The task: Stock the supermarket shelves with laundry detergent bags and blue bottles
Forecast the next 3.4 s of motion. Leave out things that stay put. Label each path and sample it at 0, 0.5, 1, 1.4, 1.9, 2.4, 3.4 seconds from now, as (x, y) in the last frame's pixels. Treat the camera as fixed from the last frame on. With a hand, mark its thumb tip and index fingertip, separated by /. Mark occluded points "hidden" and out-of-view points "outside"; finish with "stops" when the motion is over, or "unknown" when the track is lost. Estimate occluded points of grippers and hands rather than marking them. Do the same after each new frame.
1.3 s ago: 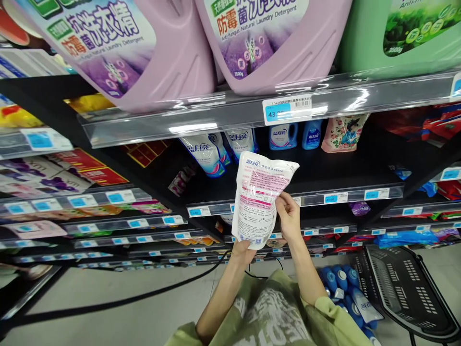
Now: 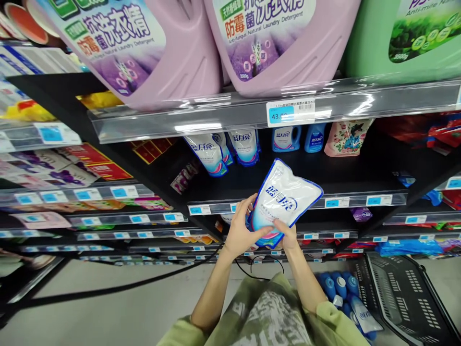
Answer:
white and blue detergent refill bag: (282, 204) (245, 222) (229, 192) (232, 161) (235, 155) (238, 150) (247, 162)
right hand: (274, 219)/(273, 203) (256, 230)/(253, 212) (272, 208)/(278, 190) (279, 202)/(281, 188) (278, 199)/(279, 190) (278, 200)/(277, 191) (268, 234)/(263, 218)

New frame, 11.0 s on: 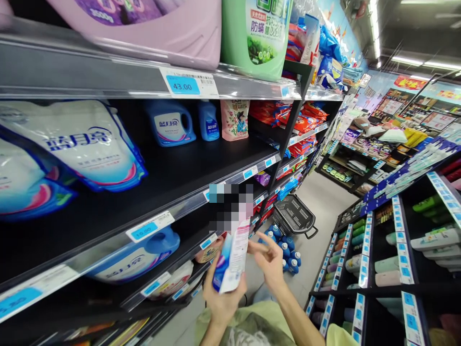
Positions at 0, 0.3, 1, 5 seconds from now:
large white and blue detergent refill bag: (233, 250) (252, 255) (258, 256) (170, 307)
left hand: (241, 268)/(216, 251) (244, 275)/(239, 254) (255, 278)/(250, 258) (172, 258)/(189, 244)
right hand: (254, 253)/(255, 234) (260, 249)/(258, 236) (280, 238)/(272, 237) unknown

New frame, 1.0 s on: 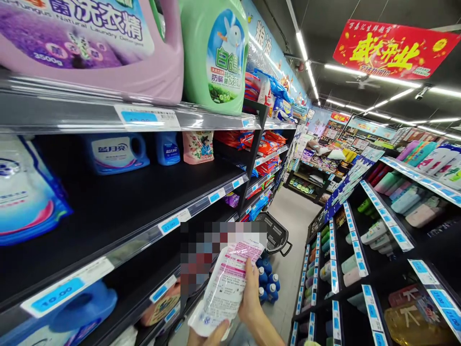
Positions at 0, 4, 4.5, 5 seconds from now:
large white and blue detergent refill bag: (227, 284) outside outside outside
left hand: (225, 311)/(219, 291) (111, 313)/(137, 290) outside outside

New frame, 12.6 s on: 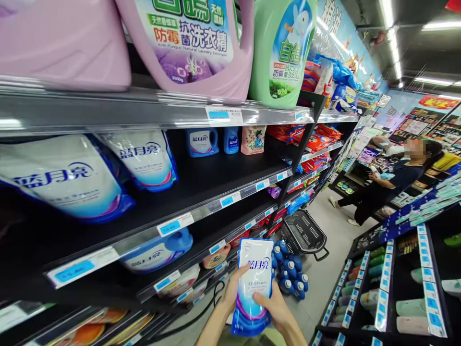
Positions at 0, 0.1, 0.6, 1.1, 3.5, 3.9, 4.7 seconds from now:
white and blue detergent refill bag: (254, 285) (252, 283) (259, 259) (256, 270) (261, 271) (255, 264) (254, 263)
left hand: (251, 263)/(252, 257) (251, 260)/(250, 255) (252, 282)/(246, 258) (253, 289)/(246, 262) (245, 273)/(264, 280) (242, 285)/(244, 272) (245, 284)/(246, 271)
right hand: (255, 296)/(257, 281) (254, 290)/(256, 277) (258, 269)/(266, 250) (262, 250)/(260, 245) unknown

